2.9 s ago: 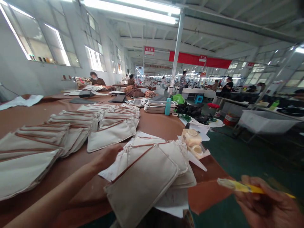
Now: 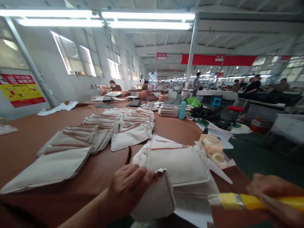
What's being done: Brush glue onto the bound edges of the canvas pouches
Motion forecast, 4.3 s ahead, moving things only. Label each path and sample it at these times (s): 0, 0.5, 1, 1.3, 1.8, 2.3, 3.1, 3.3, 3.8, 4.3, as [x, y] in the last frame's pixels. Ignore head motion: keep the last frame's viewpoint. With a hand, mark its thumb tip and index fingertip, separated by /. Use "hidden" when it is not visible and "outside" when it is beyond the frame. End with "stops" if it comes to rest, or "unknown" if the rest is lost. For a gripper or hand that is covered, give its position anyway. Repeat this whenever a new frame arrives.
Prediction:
yellow glue brush: hidden hidden [260, 165] [233, 152] [233, 156] [236, 157] [247, 158] [253, 167] [243, 171] [231, 185]
canvas pouch with brown trim: [153, 198] [128, 133] [128, 137] stops
canvas pouch with brown trim: [177, 165] [177, 165] [177, 165] [177, 165] [178, 158] [181, 164] [174, 177] [173, 178] [175, 188] [175, 202]
left hand: [152, 182]/[154, 176] [141, 116]/[140, 114] [177, 148]/[178, 147] [183, 147]/[182, 148] [184, 145]/[183, 146] [184, 153]/[184, 156] [180, 161]/[182, 157] [186, 155]/[185, 155] [195, 170]/[195, 169] [197, 183]/[198, 183]

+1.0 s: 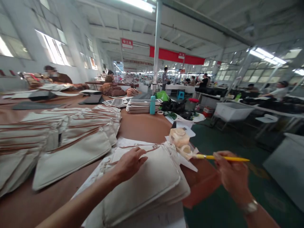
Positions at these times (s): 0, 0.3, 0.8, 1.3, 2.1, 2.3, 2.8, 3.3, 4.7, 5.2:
yellow glue brush: [221, 158] [198, 146] [198, 149] [201, 151] [217, 163] [224, 176] [216, 186] [210, 220] outside hidden
canvas pouch with brown trim: [143, 182] [143, 182] [145, 178] [144, 201] [139, 211] [139, 211] outside outside hidden [217, 179]
left hand: [145, 158]/[147, 156] [152, 154]/[152, 155] [153, 151]/[152, 152] [152, 168]/[152, 171] [149, 176]/[151, 168] [156, 165]/[156, 163] [165, 190]/[166, 185] [168, 220]/[170, 210] unknown
right hand: [216, 156]/[216, 158] [193, 144]/[195, 148] [195, 147]/[196, 150] [198, 149]/[198, 152] [215, 157]/[214, 162] [222, 170]/[221, 173] [210, 183]/[209, 188] [204, 214]/[208, 224] outside unknown

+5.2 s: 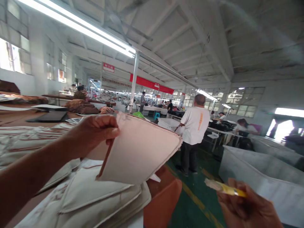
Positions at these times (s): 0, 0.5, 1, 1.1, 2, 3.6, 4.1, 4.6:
yellow glue brush: [234, 191] [189, 186] [158, 186] [151, 184] [138, 194] hidden hidden hidden
canvas pouch with brown trim: [138, 151] outside outside outside outside outside [7, 185] [7, 191]
canvas pouch with brown trim: [93, 189] [93, 189] [93, 189] [93, 189] [93, 189] [93, 189] [93, 189] [115, 168]
left hand: [116, 134]/[115, 141] [73, 186]/[68, 192] [104, 198]/[104, 203] [105, 202]/[106, 207] [106, 226]/outside outside [50, 147]/[47, 148] [127, 162]/[122, 165]
right hand: [242, 186]/[246, 201] [188, 182]/[194, 193] [157, 181]/[158, 187] [150, 180]/[151, 185] [136, 190]/[137, 195] unknown

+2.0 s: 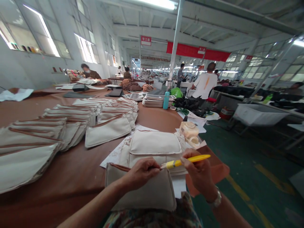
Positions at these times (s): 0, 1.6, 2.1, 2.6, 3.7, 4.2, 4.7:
yellow glue brush: [185, 161] hidden hidden hidden [203, 138] [214, 143] [207, 150]
canvas pouch with brown trim: [143, 189] [131, 198] [102, 129] [102, 132] stops
canvas pouch with brown trim: [156, 142] [156, 142] [156, 142] [159, 139] [160, 143] [155, 165] [151, 177]
left hand: [158, 171]/[159, 173] [140, 195]/[133, 193] [115, 109]/[114, 110] [167, 131]/[163, 133] [158, 138]/[157, 142] [161, 148]/[160, 152] [163, 157]/[162, 162]

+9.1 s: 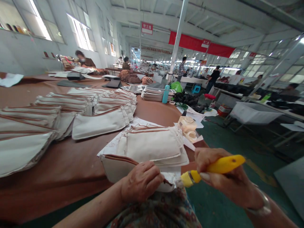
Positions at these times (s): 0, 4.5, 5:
yellow glue brush: [211, 170] [198, 130] [203, 133]
canvas pouch with brown trim: [131, 172] [108, 121] [108, 121]
left hand: [160, 184]/[163, 181] [137, 141]/[139, 136] [164, 129]/[163, 130]
right hand: [199, 171]/[202, 173] [194, 128]/[196, 130] [200, 131]/[200, 135]

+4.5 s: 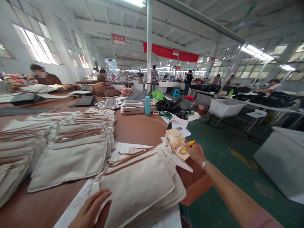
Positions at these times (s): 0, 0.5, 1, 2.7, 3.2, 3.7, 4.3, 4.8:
yellow glue brush: [188, 146] [195, 151] [201, 152] outside [246, 223] [249, 218] [199, 181] [200, 186]
canvas pouch with brown trim: [138, 187] [139, 187] [139, 191] [114, 206] outside [130, 221] outside outside
left hand: [114, 197]/[116, 186] [150, 157]/[149, 157] [157, 161]/[157, 166] outside [141, 159]/[155, 181] [138, 177]/[134, 179] [155, 187]/[155, 187] [162, 208]/[163, 205]
right hand: [184, 144]/[186, 146] [191, 150]/[192, 153] [201, 147]/[199, 153] [222, 223]/outside unknown

